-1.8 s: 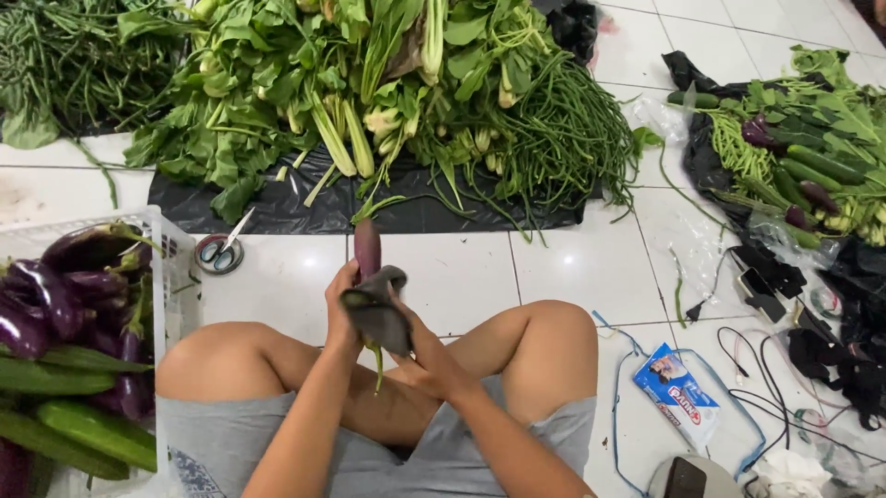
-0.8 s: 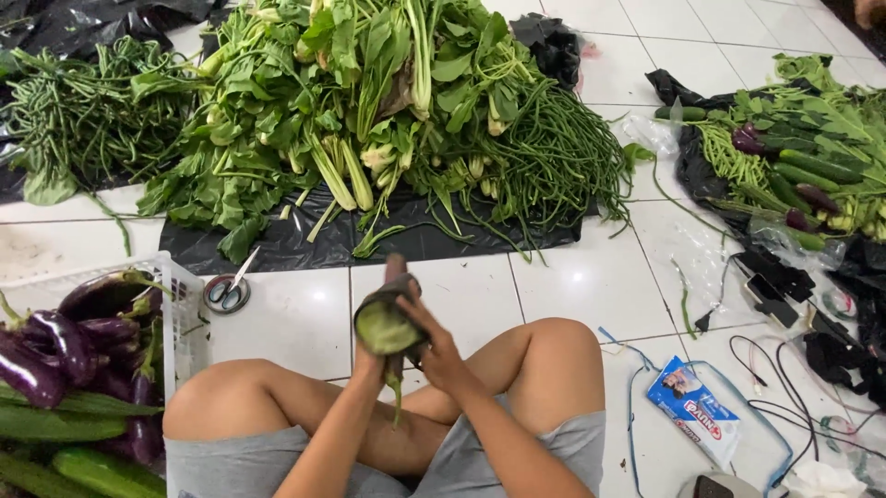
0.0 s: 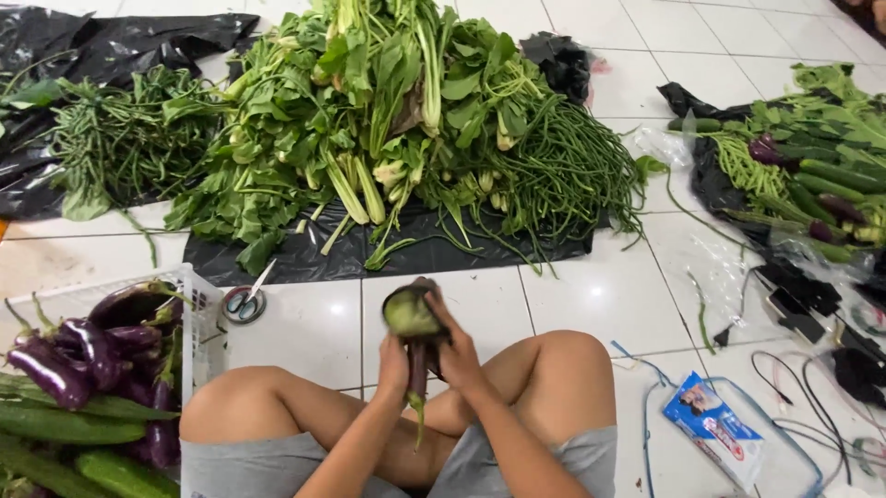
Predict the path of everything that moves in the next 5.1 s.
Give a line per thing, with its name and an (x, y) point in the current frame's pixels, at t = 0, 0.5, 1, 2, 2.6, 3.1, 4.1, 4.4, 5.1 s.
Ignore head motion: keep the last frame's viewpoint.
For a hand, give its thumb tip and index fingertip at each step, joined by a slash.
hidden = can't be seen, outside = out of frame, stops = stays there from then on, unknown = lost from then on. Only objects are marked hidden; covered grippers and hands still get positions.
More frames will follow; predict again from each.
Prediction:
long purple eggplant: (418, 346) (378, 311) (412, 347) (376, 310) (424, 342) (394, 308) (418, 345) (402, 329) (412, 343)
dark grey and green cloth: (414, 314) (377, 355) (411, 314) (381, 349) (431, 304) (391, 340) (417, 310) (402, 327) (413, 319)
left hand: (397, 325)/(413, 321) (396, 331)/(401, 319) (392, 325)/(403, 327) (359, 305)/(366, 294) (416, 323)/(422, 316) (378, 311)/(390, 301) (403, 323)/(412, 319) (387, 316)/(399, 308) (395, 324)/(410, 322)
right hand: (439, 340)/(424, 295) (399, 374)/(375, 341) (424, 332)/(414, 300) (395, 375)/(376, 344) (442, 320)/(435, 287) (428, 375)/(396, 326) (432, 322)/(423, 292) (421, 353)/(399, 318) (427, 332)/(413, 301)

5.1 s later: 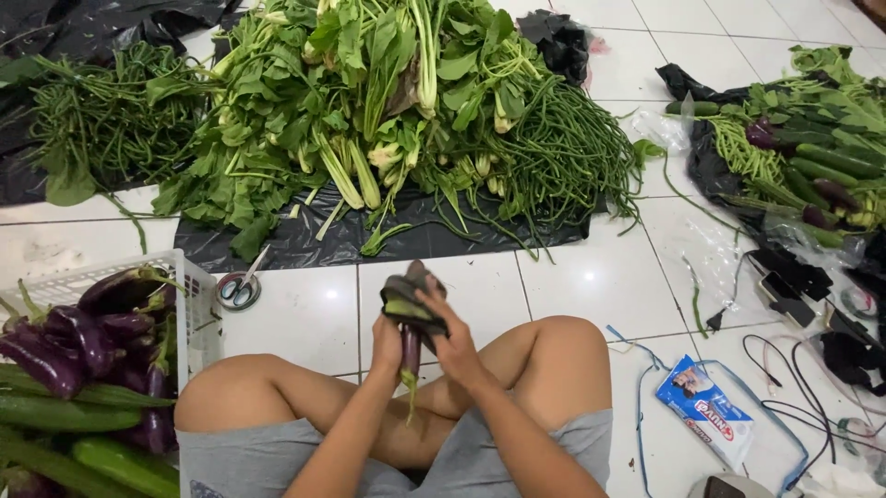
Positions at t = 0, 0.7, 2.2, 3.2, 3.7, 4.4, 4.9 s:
long purple eggplant: (413, 329) (422, 330) (404, 311) (421, 327) (377, 293) (400, 316) (413, 329)
dark grey and green cloth: (414, 306) (428, 297) (399, 316) (431, 292) (382, 335) (401, 312) (417, 296)
left hand: (395, 310)/(411, 308) (414, 309)/(424, 313) (399, 314)/(396, 298) (415, 303)/(422, 298) (373, 300)/(374, 285) (385, 303)/(399, 300) (403, 301)/(415, 300)
right hand: (428, 318)/(415, 288) (441, 304)/(432, 276) (426, 334)/(404, 293) (438, 301)/(433, 277) (414, 376)/(377, 332) (413, 329)/(400, 301) (432, 314)/(423, 282)

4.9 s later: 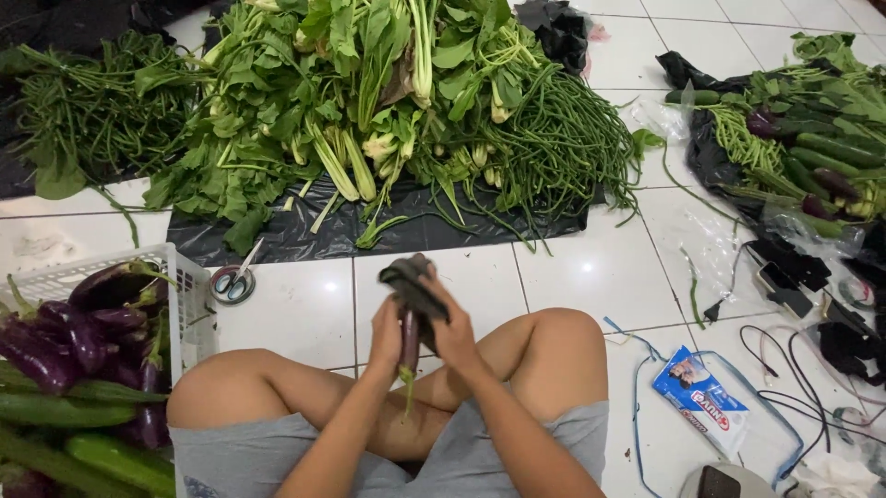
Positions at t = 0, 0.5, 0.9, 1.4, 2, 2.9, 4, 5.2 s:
long purple eggplant: (411, 322) (391, 291) (418, 322) (417, 329) (417, 329) (417, 329) (401, 308) (418, 325)
dark grey and green cloth: (414, 289) (390, 322) (424, 289) (426, 294) (421, 296) (421, 295) (397, 308) (427, 289)
left hand: (400, 294)/(413, 293) (385, 300)/(390, 287) (407, 299)/(417, 300) (410, 307)/(422, 311) (407, 308)/(416, 317) (408, 307)/(416, 319) (390, 297)/(403, 297) (409, 303)/(420, 300)
right hand: (430, 307)/(420, 275) (415, 362)/(387, 320) (439, 302)/(430, 274) (436, 302)/(427, 276) (433, 307)/(424, 277) (429, 305)/(421, 277) (416, 338)/(396, 296) (436, 308)/(430, 276)

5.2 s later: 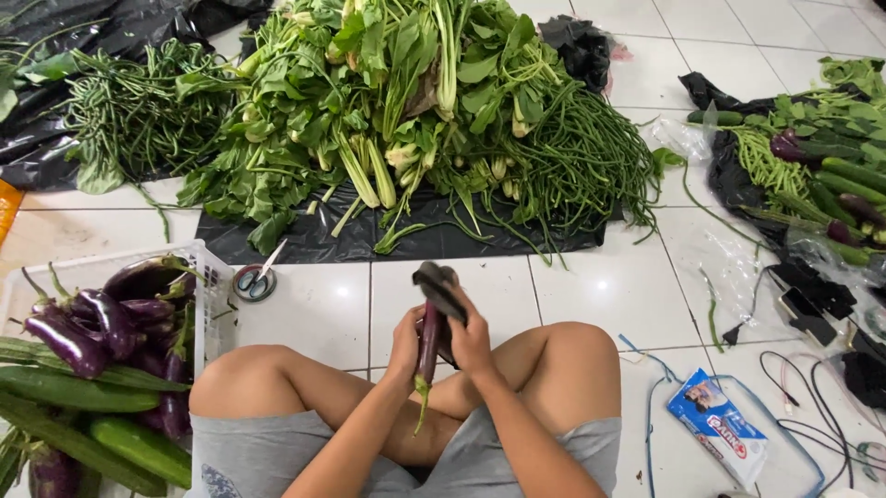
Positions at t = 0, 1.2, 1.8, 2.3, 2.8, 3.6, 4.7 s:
long purple eggplant: (431, 331) (396, 295) (414, 312) (427, 327) (396, 297) (407, 311) (435, 327)
dark grey and green cloth: (442, 295) (393, 329) (413, 315) (438, 294) (390, 327) (403, 318) (448, 295)
left hand: (423, 308)/(434, 306) (389, 298)/(398, 285) (407, 303)/(415, 297) (421, 302)/(431, 303) (375, 292)/(393, 288) (420, 308)/(433, 311) (424, 309)/(433, 309)
right hand: (449, 314)/(445, 282) (407, 351)/(390, 321) (424, 338)/(410, 307) (448, 302)/(443, 279) (411, 348)/(391, 316) (417, 333)/(407, 304) (457, 307)/(452, 287)

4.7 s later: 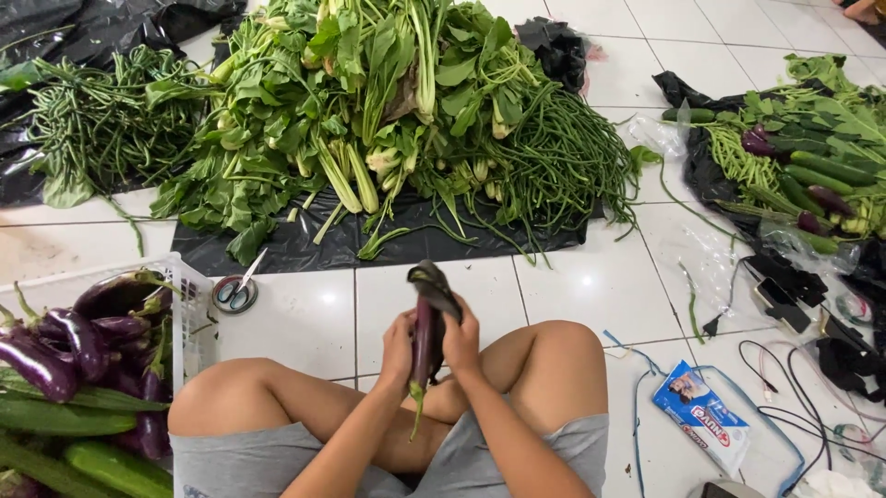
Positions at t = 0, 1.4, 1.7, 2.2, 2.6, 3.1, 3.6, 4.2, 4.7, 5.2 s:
long purple eggplant: (424, 329) (404, 321) (430, 325) (400, 304) (432, 327) (395, 302) (418, 323) (430, 326) (405, 310) (417, 330)
dark grey and green cloth: (436, 297) (419, 323) (444, 303) (409, 336) (454, 306) (404, 345) (436, 314) (451, 309) (410, 336) (435, 319)
left hand: (412, 312)/(421, 312) (390, 297)/(407, 302) (419, 303)/(426, 309) (386, 305)/(392, 297) (426, 314)/(434, 311) (377, 303)/(392, 302) (414, 311)/(424, 311) (422, 315)/(433, 312) (385, 300)/(402, 304) (414, 310)/(425, 310)
right hand: (445, 309)/(440, 289) (422, 316)/(416, 303) (443, 302)/(436, 301) (410, 337)/(405, 327) (463, 295)/(456, 286) (405, 353)/(396, 326) (431, 302)/(450, 290) (459, 294)/(455, 287) (408, 340)/(407, 326) (436, 305)/(437, 295)

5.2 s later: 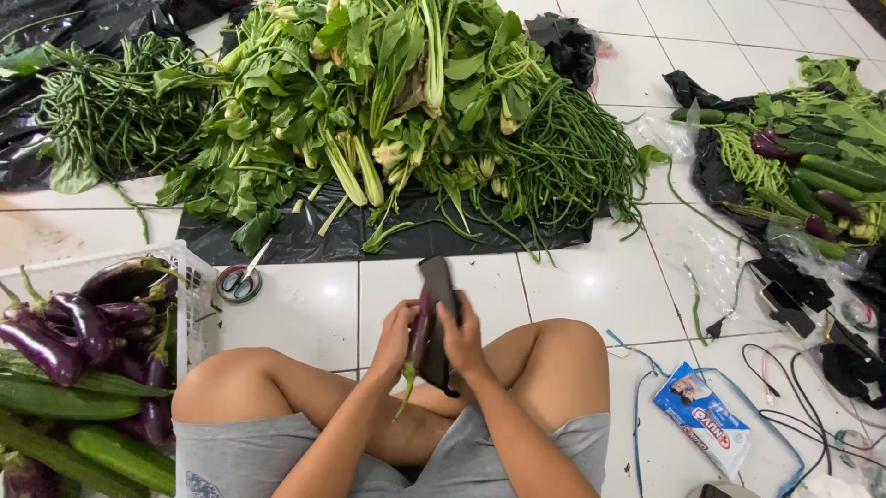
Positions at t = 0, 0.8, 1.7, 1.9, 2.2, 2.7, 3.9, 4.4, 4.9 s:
long purple eggplant: (419, 326) (431, 324) (426, 326) (407, 305) (417, 315) (410, 311) (418, 322) (407, 311) (426, 327)
dark grey and green cloth: (438, 315) (455, 304) (445, 308) (410, 331) (427, 328) (416, 331) (429, 311) (414, 332) (443, 309)
left hand: (417, 307)/(428, 307) (425, 310)/(436, 308) (419, 309)/(431, 308) (391, 302)/(405, 303) (403, 307)/(416, 312) (392, 304)/(403, 315) (408, 306)/(424, 307) (392, 298)/(405, 303) (419, 310)/(430, 310)
right hand: (439, 302)/(440, 291) (457, 290)/(468, 280) (446, 297)/(447, 289) (406, 344)/(409, 324) (423, 327)/(426, 307) (406, 346)/(410, 323) (431, 319)/(436, 295) (411, 341)/(412, 320) (448, 299)/(449, 287)

